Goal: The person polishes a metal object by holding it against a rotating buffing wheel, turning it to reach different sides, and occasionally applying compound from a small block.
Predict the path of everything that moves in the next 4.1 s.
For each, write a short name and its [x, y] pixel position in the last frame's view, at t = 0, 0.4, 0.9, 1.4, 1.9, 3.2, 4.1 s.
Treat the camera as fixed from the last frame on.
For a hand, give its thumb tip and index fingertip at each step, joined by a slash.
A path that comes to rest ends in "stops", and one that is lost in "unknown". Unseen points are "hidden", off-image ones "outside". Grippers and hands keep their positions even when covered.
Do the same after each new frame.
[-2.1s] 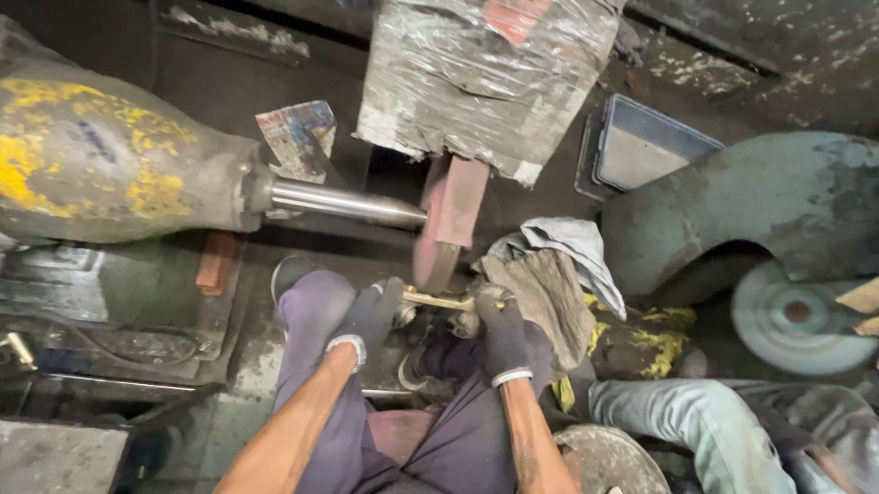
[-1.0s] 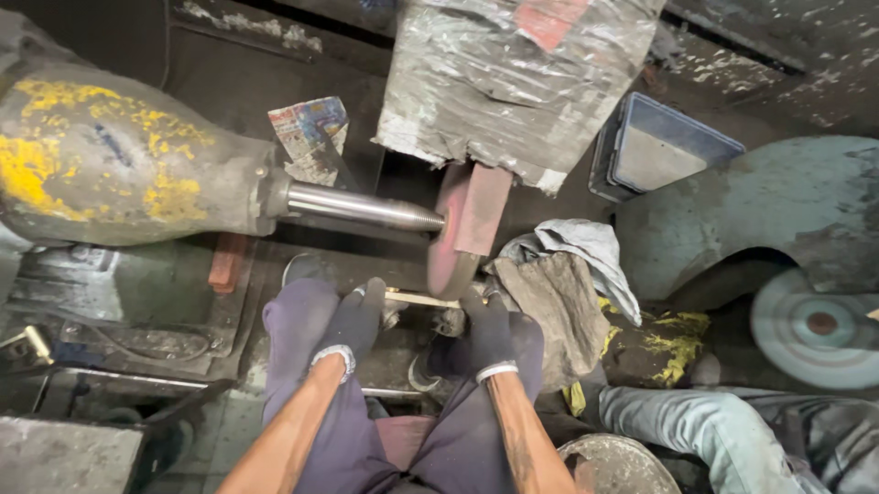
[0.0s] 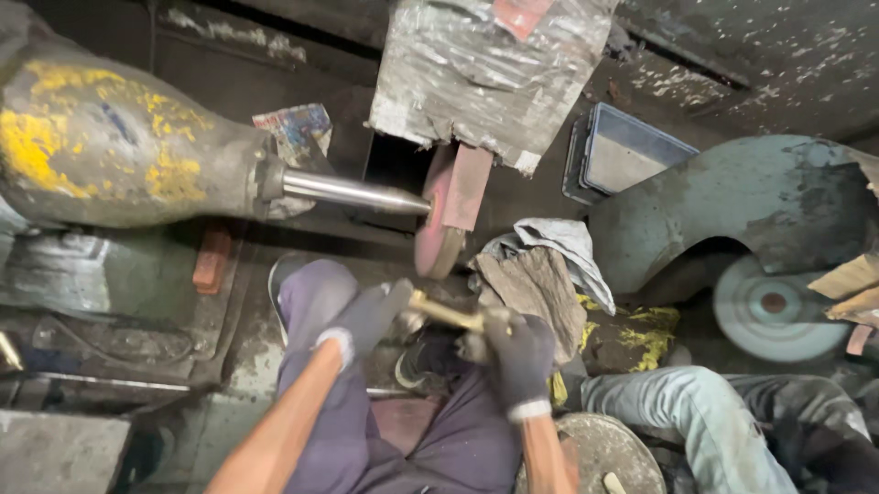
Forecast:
brass door handle: [445, 313] [432, 302] [419, 284] [432, 286] [416, 284] [387, 417] [406, 421]
small grey-brown rag: [409, 320] [399, 308] [387, 294] [389, 295] hidden hidden hidden
small dark dirty rag: [474, 344] [466, 312] [447, 305] [447, 308] [446, 309] outside outside
left hand: [407, 286]/[409, 311] [379, 289]/[390, 278] [388, 266]/[390, 285] [379, 271]/[390, 276] [387, 261]/[397, 290] [390, 337]/[409, 339] [384, 337]/[396, 342]
right hand: [476, 334]/[486, 320] [469, 325]/[484, 292] [453, 280]/[449, 278] [462, 288]/[463, 283] [452, 280]/[445, 279] outside/[359, 459] outside/[362, 453]

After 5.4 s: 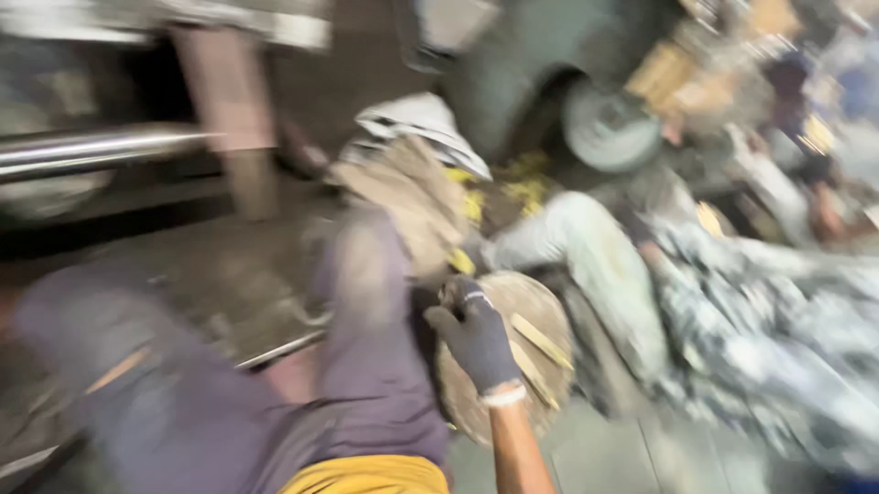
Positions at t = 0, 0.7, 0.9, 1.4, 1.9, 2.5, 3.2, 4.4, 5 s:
brass door handle: [533, 376] [580, 376] [593, 377] [408, 315] [327, 238] [355, 230] [357, 245] [352, 216] [353, 217]
reddish-brown compound block: [520, 352] [520, 352] [515, 346] [502, 331] [488, 314] [342, 257] [495, 282] hidden hidden
small grey-brown rag: hidden hidden hidden [361, 335] [289, 263] [319, 260] [324, 269] [333, 267] [335, 260]
small dark dirty rag: [450, 294] [574, 347] [612, 364] hidden hidden hidden hidden [377, 172] [378, 176]
left hand: [189, 280]/[177, 277] [326, 270]/[318, 267] [370, 342]/[368, 342] [324, 304]/[359, 287] [265, 238]/[290, 241] [295, 231]/[317, 223] [295, 244]/[319, 234] [307, 237]/[336, 240] [306, 234]/[335, 233]
right hand: [439, 318]/[453, 307] [592, 424]/[605, 418] [600, 398]/[609, 360] [493, 348]/[500, 321] [488, 339]/[487, 297] [338, 268]/[326, 246] [488, 306]/[475, 260] [372, 184]/[373, 163] [371, 201]/[376, 175]

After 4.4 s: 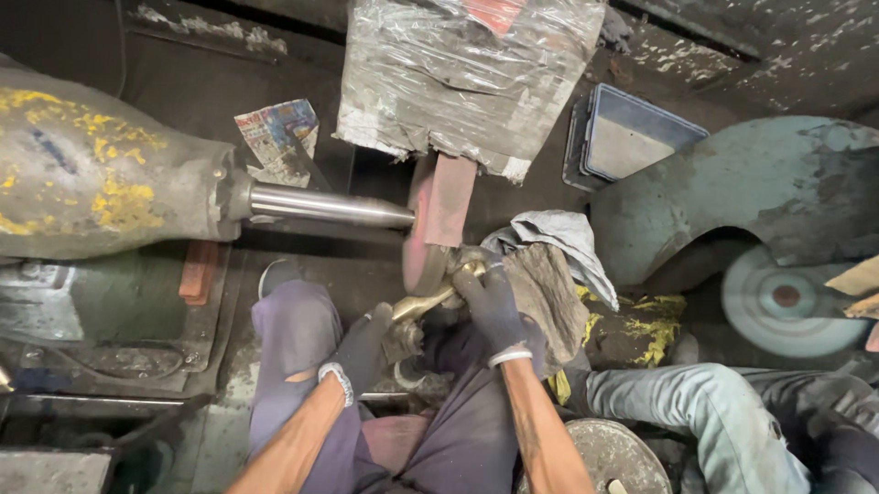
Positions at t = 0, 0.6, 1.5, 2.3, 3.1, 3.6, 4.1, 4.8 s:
brass door handle: [433, 296] [435, 300] [401, 389] [399, 295] [396, 294] [399, 292] [402, 306] [461, 449]
small grey-brown rag: [402, 338] [407, 334] [366, 349] [379, 263] [375, 262] [384, 257] [404, 308] [452, 424]
small dark dirty rag: [467, 263] [468, 270] hidden hidden hidden hidden [416, 365] hidden
left hand: [387, 305]/[411, 312] [388, 304]/[413, 307] [364, 362]/[374, 322] [382, 272]/[384, 248] [374, 283]/[376, 246] [388, 260]/[393, 249] [386, 263]/[391, 274] [440, 479]/[454, 411]
right hand: [460, 274]/[464, 253] [458, 292]/[466, 267] [420, 422]/[441, 375] [416, 329]/[416, 322] [421, 330]/[431, 302] [419, 324]/[411, 323] [430, 335]/[414, 345] [473, 482]/[503, 426]

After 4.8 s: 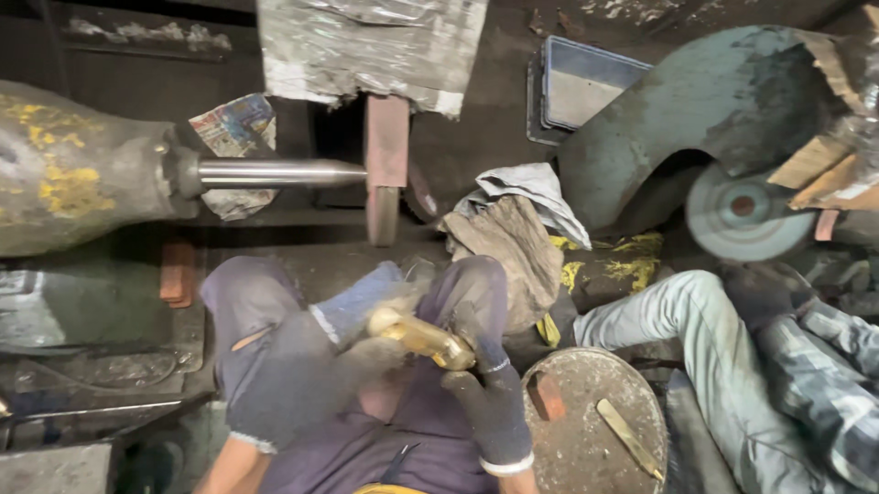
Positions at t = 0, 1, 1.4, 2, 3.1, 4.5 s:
brass door handle: [420, 338] [369, 271] [371, 244] [363, 250] [369, 258] [379, 247]
reddish-brown compound block: [545, 395] [476, 315] [386, 274] [422, 258] [551, 393] [551, 393]
small grey-brown rag: [398, 302] [337, 288] [343, 266] [348, 269] [327, 284] [359, 267]
left hand: [392, 348]/[400, 293] [333, 276]/[333, 275] [341, 252]/[346, 239] [341, 256]/[344, 239] [328, 276]/[340, 254] [353, 251]/[351, 241]
right hand: [445, 377]/[466, 322] [470, 333]/[477, 295] [369, 268]/[366, 258] [429, 275]/[421, 268] [405, 253]/[398, 233] [420, 239]/[416, 232]

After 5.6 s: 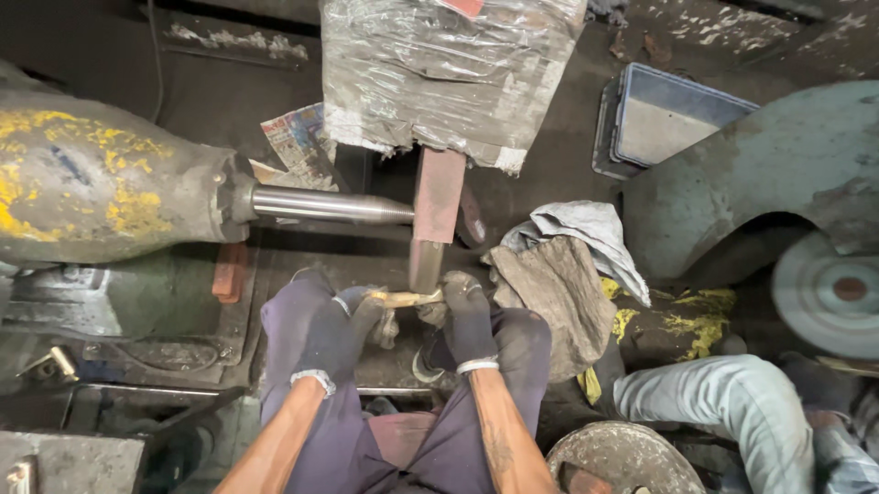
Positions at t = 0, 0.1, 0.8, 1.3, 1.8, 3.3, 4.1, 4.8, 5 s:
brass door handle: [407, 298] [402, 298] [432, 337] [448, 401] [451, 318] [430, 295] [412, 301] [454, 490] [504, 481]
small grey-brown rag: [383, 325] [380, 327] [381, 343] [390, 393] [397, 326] [400, 300] [385, 314] [467, 377] [434, 444]
small dark dirty rag: [434, 313] [430, 313] [490, 338] [497, 420] [475, 342] [444, 318] [434, 332] [417, 480] [485, 447]
left hand: [376, 301]/[381, 297] [375, 302]/[380, 297] [370, 318]/[388, 303] [364, 362]/[410, 344] [395, 298]/[411, 297] [392, 274]/[408, 279] [376, 282]/[388, 292] [458, 398]/[475, 367] [412, 443]/[431, 409]
right hand: [450, 282]/[444, 276] [449, 285]/[445, 277] [477, 364]/[488, 340] [485, 459]/[489, 407] [481, 344]/[472, 307] [456, 302]/[441, 298] [444, 303]/[444, 308] outside/[409, 461] outside/[481, 432]

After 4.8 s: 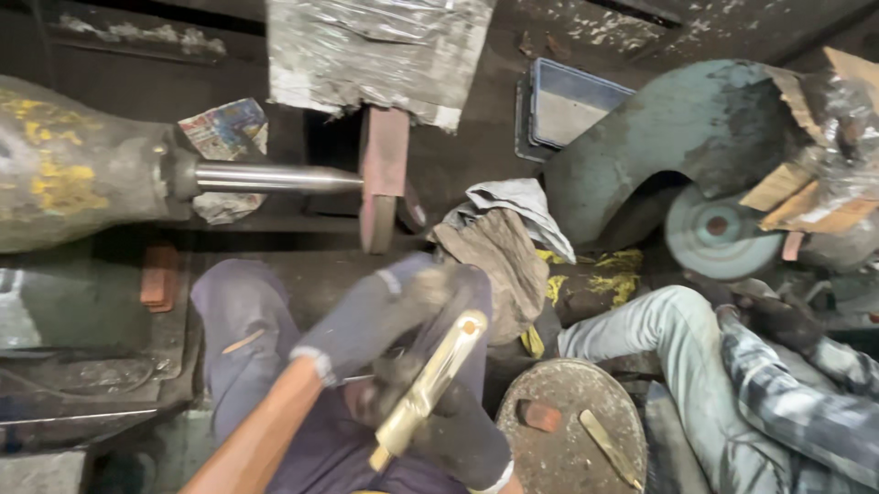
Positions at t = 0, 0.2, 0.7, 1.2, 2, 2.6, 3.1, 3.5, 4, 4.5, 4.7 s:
brass door handle: [430, 386] [473, 382] [370, 312] [366, 285] [370, 250] [387, 282] [397, 290] [383, 256] [369, 256] [382, 254] [372, 258]
reddish-brown compound block: [540, 414] [540, 414] [540, 428] [478, 357] [385, 276] [541, 382] [544, 391] stops
small grey-brown rag: [433, 288] [408, 359] [327, 311] [323, 297] [338, 257] [341, 289] [348, 293] [344, 274] [334, 271] [352, 271] [341, 273]
small dark dirty rag: [396, 381] [454, 356] hidden hidden hidden hidden hidden hidden hidden hidden hidden
left hand: [427, 302]/[439, 283] [387, 357]/[402, 331] [341, 317]/[329, 301] [317, 304]/[324, 269] [329, 238]/[340, 229] [329, 260]/[352, 255] [337, 259]/[365, 262] [330, 238]/[347, 245] [316, 239]/[336, 241] [332, 236]/[340, 241] [320, 236]/[338, 241]
right hand: [409, 434]/[386, 372] [430, 411]/[449, 346] [543, 437]/[549, 413] [485, 380]/[484, 330] [374, 277]/[370, 262] [514, 354]/[526, 348] [433, 313]/[440, 288] [417, 280]/[411, 273] [406, 271]/[405, 272] [414, 271]/[415, 271] [403, 269]/[405, 265]

